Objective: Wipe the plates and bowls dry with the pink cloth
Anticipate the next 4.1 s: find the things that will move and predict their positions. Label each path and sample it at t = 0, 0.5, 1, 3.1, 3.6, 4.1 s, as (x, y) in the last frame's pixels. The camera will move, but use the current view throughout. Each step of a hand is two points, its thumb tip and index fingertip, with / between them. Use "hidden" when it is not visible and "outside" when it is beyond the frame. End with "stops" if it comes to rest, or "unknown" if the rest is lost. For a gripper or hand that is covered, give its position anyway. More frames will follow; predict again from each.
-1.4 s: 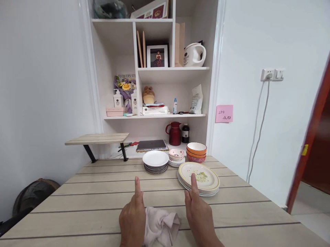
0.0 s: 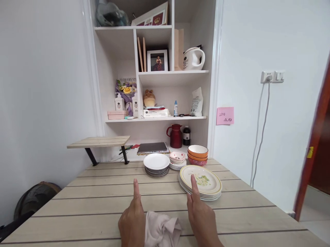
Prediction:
stack of large yellow-rimmed plates: (201, 182) (201, 182) (201, 182) (202, 182) (200, 190) (176, 201)
right hand: (191, 196)/(191, 180) (191, 197)/(191, 180) (191, 197)/(190, 180) (210, 170)/(210, 175) (206, 180)/(210, 175) (187, 192)/(188, 182)

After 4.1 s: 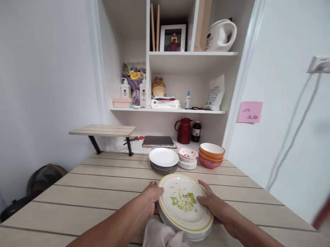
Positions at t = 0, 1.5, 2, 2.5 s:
stack of large yellow-rimmed plates: (185, 204) (108, 167) (107, 163) (108, 162)
left hand: (166, 189)/(157, 183) (99, 161)/(96, 161) unknown
right hand: (197, 195)/(198, 183) (117, 162)/(121, 158) (123, 162)/(124, 152) (174, 173)/(171, 175)

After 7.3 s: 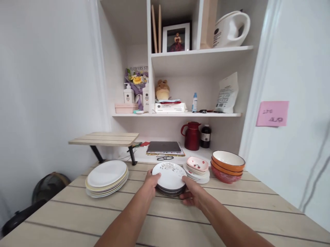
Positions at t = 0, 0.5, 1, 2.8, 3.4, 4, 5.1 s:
stack of dark-rimmed patterned plates: (170, 179) (159, 186) (146, 191) (134, 185) (136, 186) (139, 187) (110, 172)

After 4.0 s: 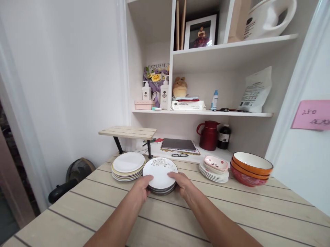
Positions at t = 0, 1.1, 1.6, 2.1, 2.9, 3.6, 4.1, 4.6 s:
stack of dark-rimmed patterned plates: (160, 176) (136, 160) (131, 161) stops
left hand: (152, 172)/(152, 174) (128, 158)/(128, 162) (123, 160)/(122, 166) (103, 149)/(107, 149) (109, 156)/(118, 154) (114, 159)/(119, 157) unknown
right hand: (168, 168)/(167, 170) (143, 153)/(143, 155) (140, 157)/(140, 159) (140, 151)/(143, 155) (131, 170)/(130, 161) unknown

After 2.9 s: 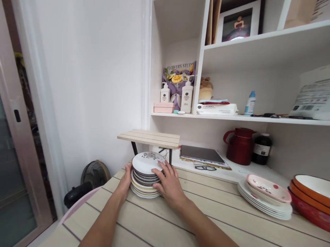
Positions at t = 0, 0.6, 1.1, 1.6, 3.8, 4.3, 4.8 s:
stack of small white red-flowered plates: (264, 202) (264, 202) (264, 202) (264, 202) (225, 237) (171, 246) (149, 242)
small pink patterned dishes: (268, 190) (268, 190) (268, 190) (268, 190) (219, 208) (167, 212) (148, 208)

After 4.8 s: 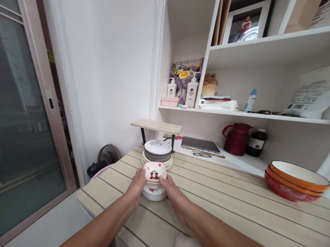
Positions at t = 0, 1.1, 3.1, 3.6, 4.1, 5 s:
stack of small white red-flowered plates: (154, 191) (153, 179) stops
small pink patterned dishes: (154, 172) (164, 165) (158, 142) stops
stack of orange and red bowls: (296, 182) (296, 182) (299, 176) (280, 175) (210, 165) (184, 163)
left hand: (145, 170)/(148, 168) (130, 176)/(135, 175) unknown
right hand: (161, 175)/(159, 173) (172, 175)/(172, 177) (318, 175)/(316, 179) (289, 179)/(284, 177) (217, 170)/(211, 160) (192, 166)/(191, 156)

